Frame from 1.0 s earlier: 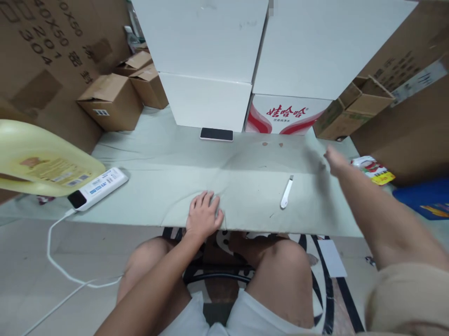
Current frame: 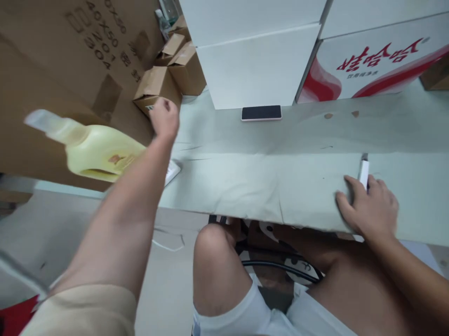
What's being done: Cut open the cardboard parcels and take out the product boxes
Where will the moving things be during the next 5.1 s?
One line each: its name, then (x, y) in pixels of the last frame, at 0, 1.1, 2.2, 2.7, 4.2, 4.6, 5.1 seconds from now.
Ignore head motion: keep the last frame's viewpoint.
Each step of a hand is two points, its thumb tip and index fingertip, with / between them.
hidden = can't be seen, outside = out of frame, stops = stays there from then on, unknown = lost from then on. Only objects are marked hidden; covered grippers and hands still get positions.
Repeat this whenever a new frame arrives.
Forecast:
brown cardboard parcel: (157, 91) hidden (294, 180) (296, 188) (292, 187) (294, 185) (295, 184)
white utility knife: (364, 172) (364, 172) hidden hidden (323, 207) (329, 201) (363, 198)
right hand: (337, 190)/(342, 178) (342, 187)/(347, 172) (345, 193)/(354, 176) (348, 191)/(355, 176) (360, 232)/(329, 217) (364, 225)/(331, 205) (399, 223)/(378, 206)

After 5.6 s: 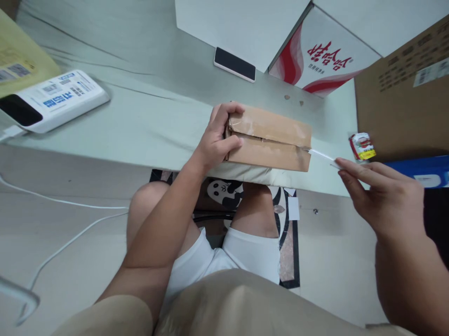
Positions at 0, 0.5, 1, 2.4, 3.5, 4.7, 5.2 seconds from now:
brown cardboard parcel: (269, 139) (270, 141) (270, 137) (270, 134) (270, 154) (282, 152) (286, 140)
white utility knife: (324, 158) (329, 160) (322, 154) (374, 146) hidden hidden hidden
yellow snack box: hidden hidden hidden hidden (267, 170) (267, 170) (282, 142)
left hand: (236, 141)/(245, 112) (235, 142)/(246, 115) (235, 142)/(242, 121) (235, 136)/(238, 106) (235, 136)/(243, 118) (251, 147)/(231, 141) (264, 166)/(260, 142)
right hand: (339, 170)/(335, 161) (346, 171)/(342, 162) (334, 165)/(328, 156) (357, 162)/(362, 149) (294, 189)/(282, 175) (280, 181)/(279, 152) (289, 158)/(291, 133)

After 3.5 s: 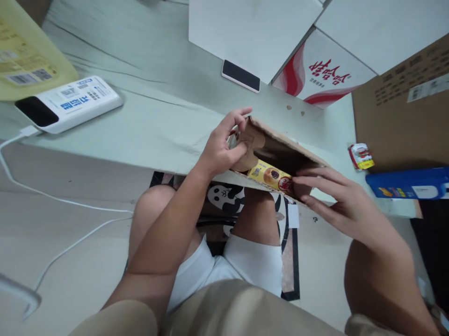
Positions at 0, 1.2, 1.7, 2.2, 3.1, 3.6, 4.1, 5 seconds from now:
brown cardboard parcel: (275, 161) (286, 159) (291, 148) (282, 106) (250, 81) stops
yellow snack box: (271, 176) (271, 176) (287, 149) (293, 177) (304, 235) (327, 168) (323, 160) hidden
left hand: (244, 142)/(253, 126) (262, 153)/(241, 147) (273, 171)/(269, 148) (255, 124)/(244, 122) (287, 251)/(265, 219) (312, 185)/(287, 154) (289, 131)/(287, 130) (239, 166)/(240, 153)
right hand: (301, 196)/(289, 181) (286, 187)/(284, 159) (294, 165)/(296, 141) unknown

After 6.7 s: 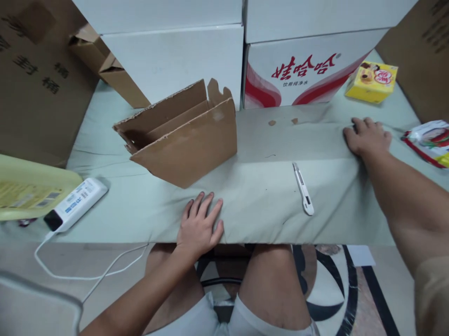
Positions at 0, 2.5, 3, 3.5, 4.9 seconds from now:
brown cardboard parcel: (182, 136) (409, 127) (392, 90) (380, 65) (380, 65)
brown cardboard parcel with clear tape patches: (90, 49) (90, 49) (90, 49) (90, 49) (74, 95)
left hand: (220, 219)/(222, 201) (220, 219)/(222, 199) (219, 218)/(221, 200) (220, 221)/(222, 201) (80, 109)/(32, 91)
right hand: (347, 126)/(355, 120) outside unknown

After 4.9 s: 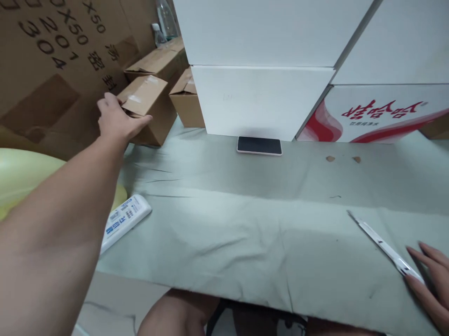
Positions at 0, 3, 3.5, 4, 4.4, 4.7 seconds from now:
brown cardboard parcel with clear tape patches: (148, 110) (334, 285) (343, 291) (322, 276) (322, 269) (342, 309)
left hand: (149, 123)/(117, 104) (253, 248)/(246, 271) (294, 299)/(253, 264) (277, 281)/(252, 258) (258, 290)/(234, 245) (271, 296)/(244, 270)

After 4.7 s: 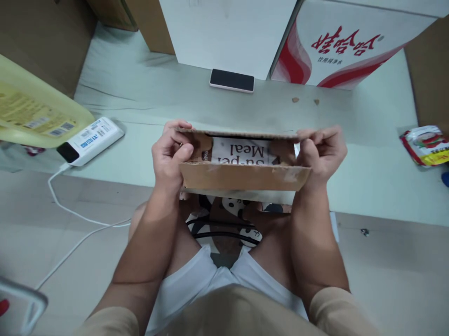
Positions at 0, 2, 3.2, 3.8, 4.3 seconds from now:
brown cardboard parcel with clear tape patches: (243, 161) (214, 152) (166, 88) stops
white Su-per Meal box: (241, 152) (241, 152) (298, 87) (262, 93) (275, 57)
left hand: (194, 146)/(188, 152) (151, 162)/(161, 102) (197, 127)/(180, 90) (237, 129)/(230, 108) (227, 144)/(211, 67)
right hand: (300, 140)/(299, 142) (254, 178)/(259, 140) (331, 129)/(307, 127) (284, 131)/(278, 124) (282, 140)/(301, 99)

